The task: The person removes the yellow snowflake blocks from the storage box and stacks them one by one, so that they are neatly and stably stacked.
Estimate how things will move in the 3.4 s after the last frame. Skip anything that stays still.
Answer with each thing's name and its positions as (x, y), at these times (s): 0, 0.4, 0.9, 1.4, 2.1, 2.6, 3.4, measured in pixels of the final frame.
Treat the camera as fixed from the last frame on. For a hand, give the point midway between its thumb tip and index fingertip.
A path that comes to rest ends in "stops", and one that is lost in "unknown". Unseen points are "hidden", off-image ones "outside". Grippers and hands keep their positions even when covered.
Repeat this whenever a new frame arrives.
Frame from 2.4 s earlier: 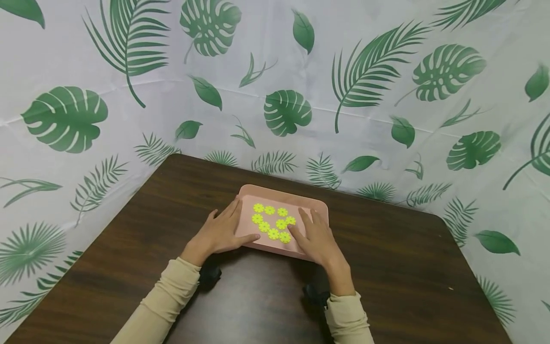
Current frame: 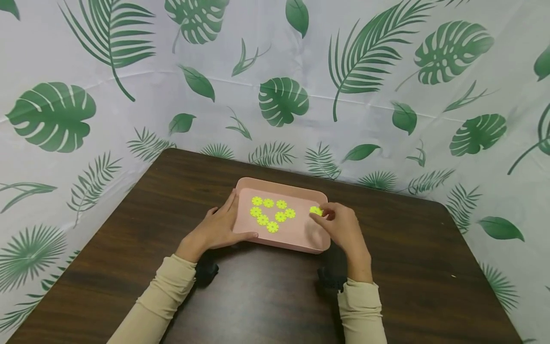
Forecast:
yellow snowflake block: (316, 211) (354, 221) (354, 232) stops
right hand: (316, 214) (356, 221) (356, 233) (357, 235) (348, 212) (295, 208) (292, 213)

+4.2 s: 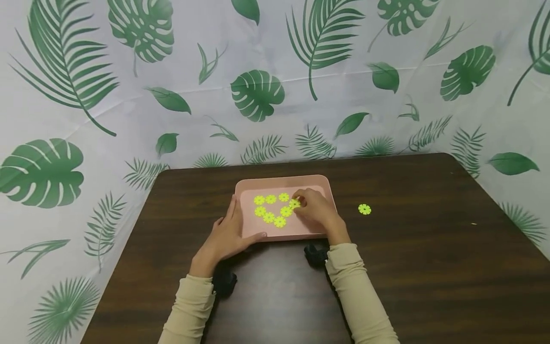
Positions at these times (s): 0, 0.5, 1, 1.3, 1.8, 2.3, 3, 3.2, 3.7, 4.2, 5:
yellow snowflake block: (294, 204) (292, 204) (292, 205) (294, 207) (291, 204) (304, 193) (353, 188) (360, 198) (362, 208) stops
right hand: (296, 205) (295, 205) (296, 207) (297, 209) (294, 207) (307, 197) (356, 190) (364, 199) (366, 210) (367, 211) (364, 202)

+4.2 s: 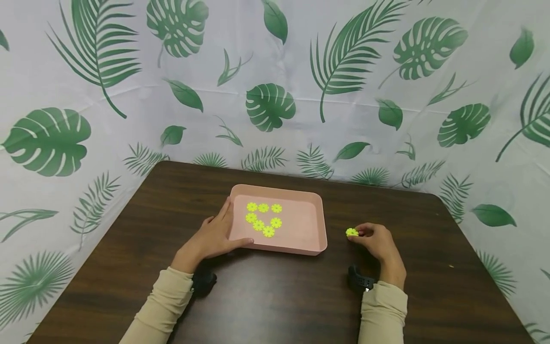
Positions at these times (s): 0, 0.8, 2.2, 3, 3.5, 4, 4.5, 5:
right hand: (356, 234) (354, 225) (301, 212) (282, 216) (275, 225) stops

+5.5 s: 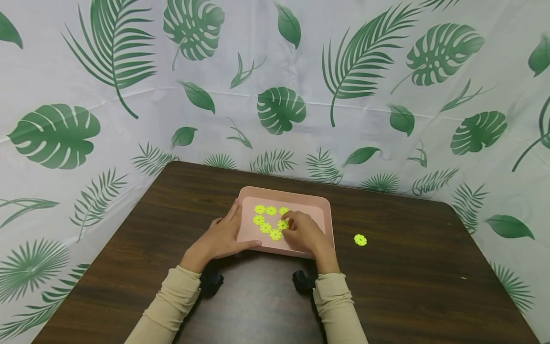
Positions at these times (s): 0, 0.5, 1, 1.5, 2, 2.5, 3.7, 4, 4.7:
yellow snowflake block: (283, 225) (284, 226) (285, 226) (290, 221) (298, 218) (312, 216) (357, 222) (363, 226) (362, 235)
right hand: (284, 227) (285, 228) (287, 231) (291, 224) (299, 221) (314, 219) (359, 223) (365, 227) (366, 237)

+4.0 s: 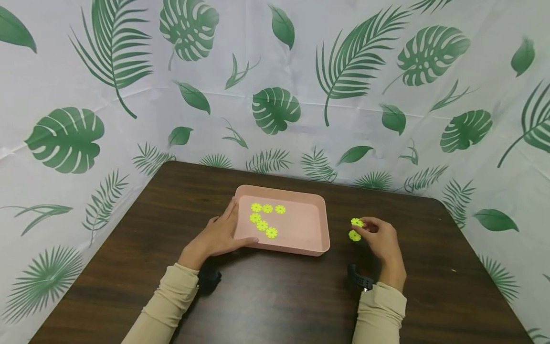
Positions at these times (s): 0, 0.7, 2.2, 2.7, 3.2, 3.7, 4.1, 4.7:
yellow snowflake block: (357, 223) (356, 232) (354, 234) hidden hidden hidden hidden (355, 234)
right hand: (359, 223) (360, 234) (359, 228) (340, 217) (333, 213) (324, 212) (315, 214) (299, 214)

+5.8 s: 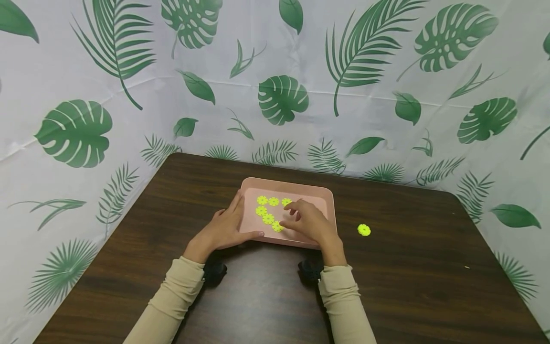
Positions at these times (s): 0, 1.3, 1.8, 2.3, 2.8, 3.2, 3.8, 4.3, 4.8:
yellow snowflake block: (278, 226) (278, 226) (278, 226) (277, 224) (279, 225) (281, 223) (292, 215) (306, 210) (318, 207)
right hand: (284, 218) (279, 229) (279, 228) (278, 226) (279, 227) (282, 226) (292, 217) (306, 214) (319, 210)

